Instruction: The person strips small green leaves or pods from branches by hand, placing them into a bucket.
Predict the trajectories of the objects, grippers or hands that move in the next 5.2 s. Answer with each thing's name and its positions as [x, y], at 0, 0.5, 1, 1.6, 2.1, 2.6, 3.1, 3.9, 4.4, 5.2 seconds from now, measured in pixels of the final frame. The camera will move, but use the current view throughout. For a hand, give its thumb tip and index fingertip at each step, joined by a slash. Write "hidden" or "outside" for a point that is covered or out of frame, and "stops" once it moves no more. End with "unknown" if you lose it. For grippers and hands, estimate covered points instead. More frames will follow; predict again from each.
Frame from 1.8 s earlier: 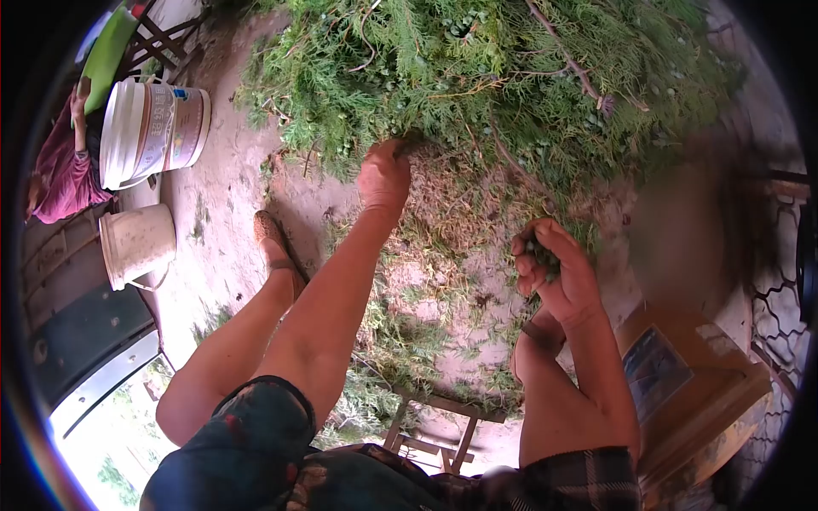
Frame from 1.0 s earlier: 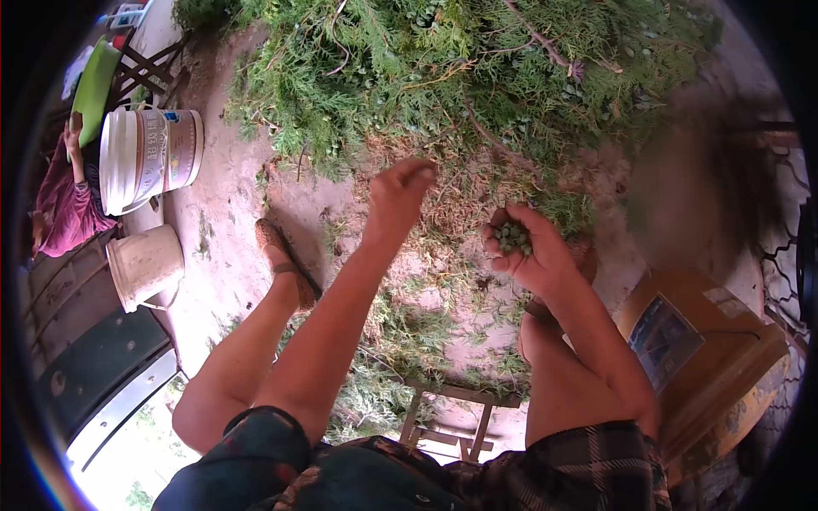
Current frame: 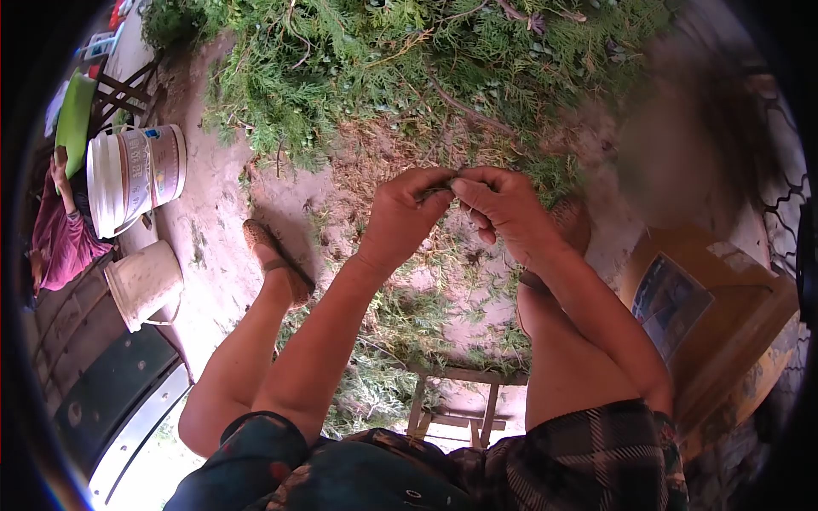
handful of green pods: [486, 194] [499, 194] [482, 186] [502, 200] [488, 211] [483, 209] [472, 202] [488, 219] [503, 209] [510, 211]
left hand: [446, 193]/[449, 175] [428, 172]/[443, 160] [451, 181]/[448, 168] [407, 136]/[390, 125] [393, 164]/[395, 153] [420, 174]/[439, 168] [450, 192]/[467, 176] [462, 183]/[464, 162] [415, 124]/[397, 112] [365, 180]/[359, 168]
right hand: [461, 183]/[457, 188] [496, 163]/[484, 168] [463, 189]/[461, 173] [495, 168]/[487, 171] [475, 177]/[473, 189] [476, 180]/[470, 185] [465, 196]/[456, 182] [473, 181]/[471, 200] [494, 181]/[488, 186] [504, 166]/[499, 195]

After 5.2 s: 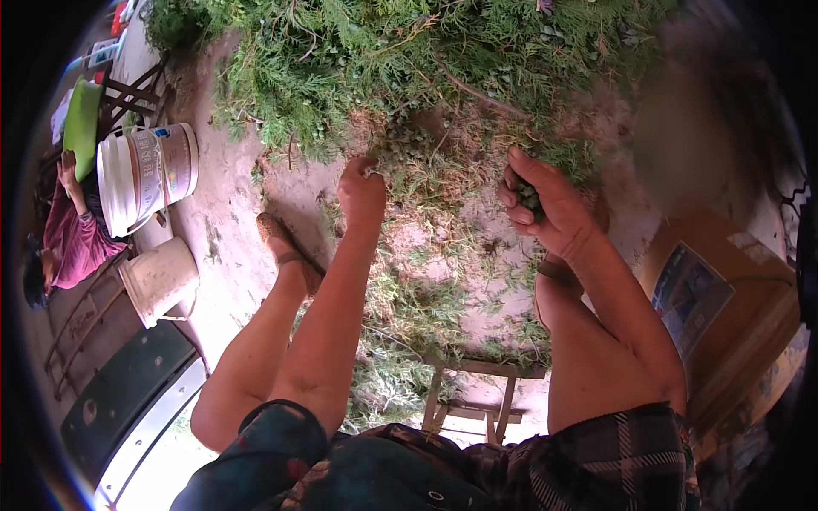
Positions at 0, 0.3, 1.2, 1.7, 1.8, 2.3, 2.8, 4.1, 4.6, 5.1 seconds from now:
handful of green pods: [527, 197] [537, 191] [518, 205] [518, 178] [520, 181] [545, 190] [533, 202] [535, 198] [576, 201] [627, 383]
handful of green pods: hidden hidden hidden hidden hidden hidden hidden [464, 152] [469, 201] [532, 403]
left hand: [378, 169]/[371, 157] [396, 141]/[393, 130] [446, 165]/[451, 134] [473, 183]/[467, 145] [485, 194]/[476, 160] [442, 125]/[439, 121] [430, 147]/[433, 131] [455, 158]/[468, 133] [423, 162]/[484, 164] [506, 422]/[560, 332]
right hand: [518, 150]/[514, 181] [529, 145]/[524, 173] [501, 171]/[497, 172] [492, 182]/[496, 173] [495, 187]/[500, 181] [541, 156]/[530, 159] [526, 166]/[518, 184] [521, 157]/[515, 162] [567, 154]/[555, 151] [588, 388]/[595, 343]

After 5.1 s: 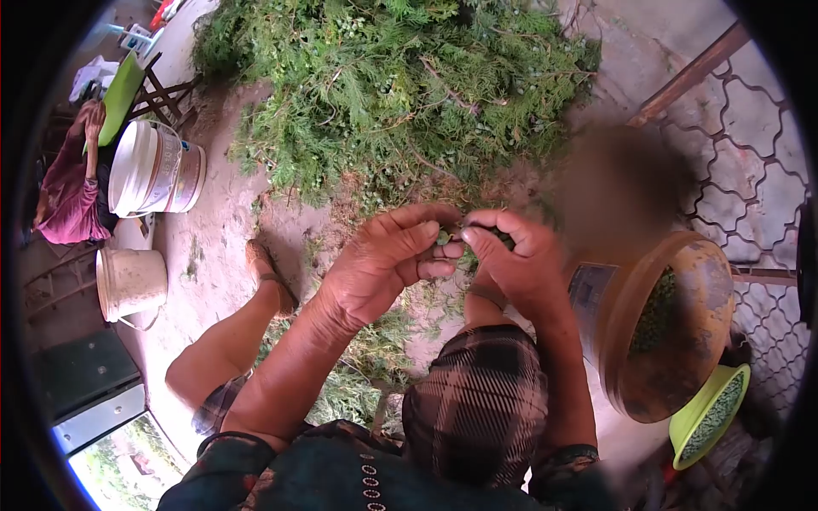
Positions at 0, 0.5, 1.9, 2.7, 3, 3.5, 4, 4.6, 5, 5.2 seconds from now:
handful of green pods: [493, 241] [507, 270] hidden hidden hidden hidden hidden hidden hidden hidden
handful of green pods: [444, 239] [429, 248] [446, 255] [476, 234] [488, 231] [483, 221] [497, 220] [494, 223] [492, 233] [501, 232]
left hand: [430, 223]/[451, 212] [395, 215]/[446, 208] [408, 211]/[468, 226] [459, 246]/[469, 230] [463, 240]/[470, 232] [469, 224]/[472, 219] [466, 214]/[466, 213] [465, 211]/[468, 216] [454, 214]/[469, 216] [467, 233]/[469, 227]
right hand: [470, 236]/[470, 222] [475, 261]/[480, 232] [672, 333]/[685, 313] [474, 245]/[472, 232] [496, 229]/[487, 217] [487, 225]/[479, 211] [505, 221]/[493, 211] [502, 215]/[491, 222] [501, 221]/[493, 225] [493, 224]/[487, 224]

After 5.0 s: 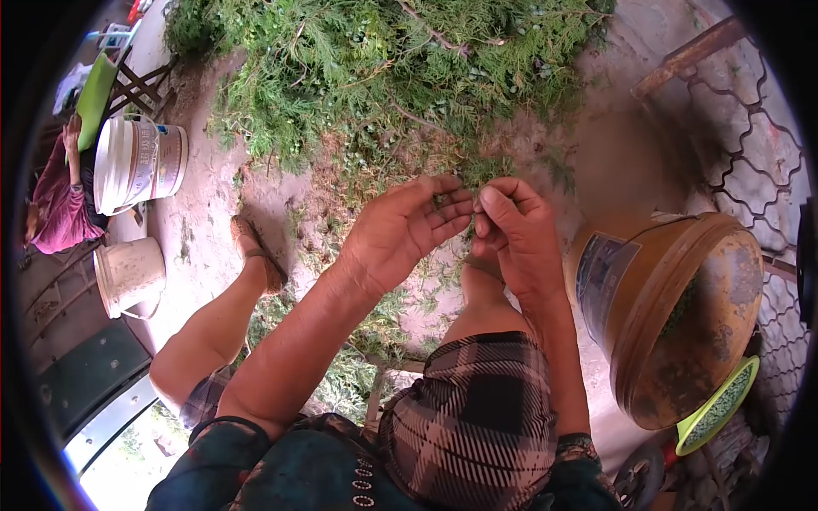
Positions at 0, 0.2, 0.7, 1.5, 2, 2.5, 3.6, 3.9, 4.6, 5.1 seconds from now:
handful of green pods: [483, 204] [496, 202] [476, 216] [477, 197] [484, 200] [481, 203] [441, 198] [445, 199] [435, 211] [448, 206]
left hand: [433, 180]/[455, 180] [451, 204]/[456, 194] [467, 197]/[465, 194] [366, 163]/[358, 148] [332, 155]/[337, 150] [330, 177]/[330, 174] [359, 164]/[362, 154] [338, 185]/[340, 180] [363, 164]/[362, 155] [322, 146]/[325, 143]
right hand: [495, 190]/[485, 193] [485, 192]/[479, 191] [481, 190]/[471, 204] [489, 183]/[476, 188] [496, 180]/[483, 191] [488, 178]/[477, 187] [454, 170]/[426, 182] [449, 180]/[434, 183] [440, 191]/[426, 202] [449, 182]/[438, 196]

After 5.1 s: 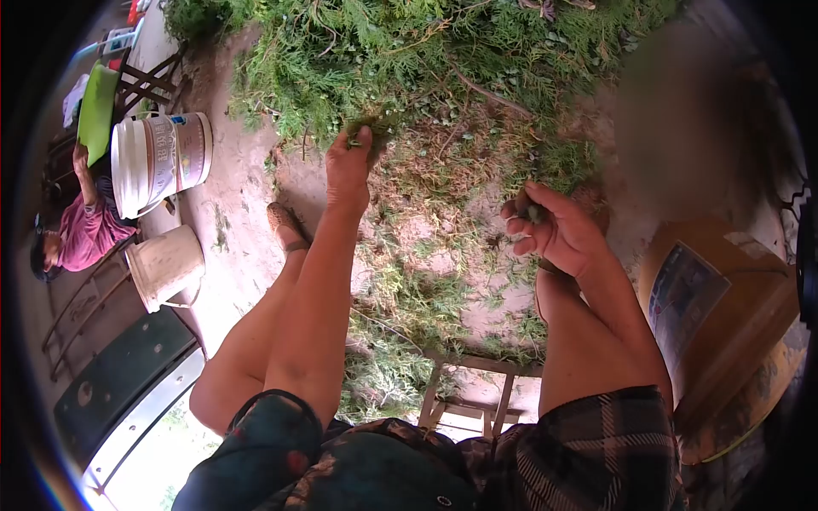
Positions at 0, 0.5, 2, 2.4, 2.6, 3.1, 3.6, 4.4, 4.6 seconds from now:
handful of green pods: [534, 213] [536, 210] [513, 204] [523, 206] stops
small leafy cypress sprig: [368, 133] [436, 186] hidden hidden hidden hidden hidden hidden hidden
left hand: [367, 128]/[369, 123] [414, 172]/[425, 164] [458, 195]/[465, 189] [405, 147]/[402, 139] [392, 162]/[391, 160] [396, 162]/[398, 159] [392, 149]/[385, 143] [393, 152]/[391, 146] [386, 136]/[383, 128]
right hand: [535, 182]/[522, 200] [523, 174]/[521, 184] [513, 174]/[495, 189] [517, 177]/[506, 195] [520, 175]/[510, 193] stops

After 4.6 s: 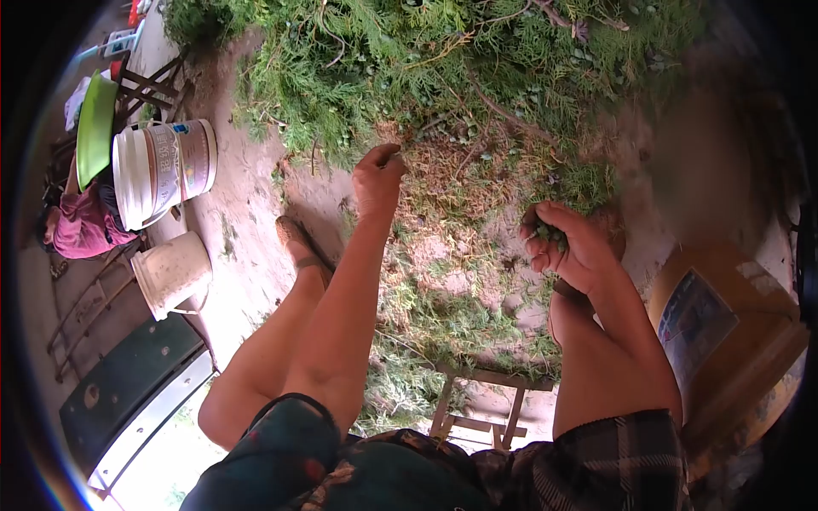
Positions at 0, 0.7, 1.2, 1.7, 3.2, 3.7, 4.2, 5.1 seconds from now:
handful of green pods: [550, 238] [552, 242] [559, 229] [611, 205] [594, 229] [592, 232] [584, 232] [574, 232]
left hand: [400, 155]/[397, 145] [483, 172]/[481, 160] [472, 167]/[471, 154] [575, 175]/[575, 167] [544, 200]/[543, 182] [506, 161]/[506, 150] [574, 232]/[582, 212] [535, 205]/[531, 193]
right hand: [544, 205]/[535, 220] [553, 208]/[537, 226] [566, 196]/[540, 202] [629, 172]/[604, 166] [605, 199]/[590, 207] [600, 200]/[587, 211] [596, 201]/[581, 205] [582, 204]/[564, 209]

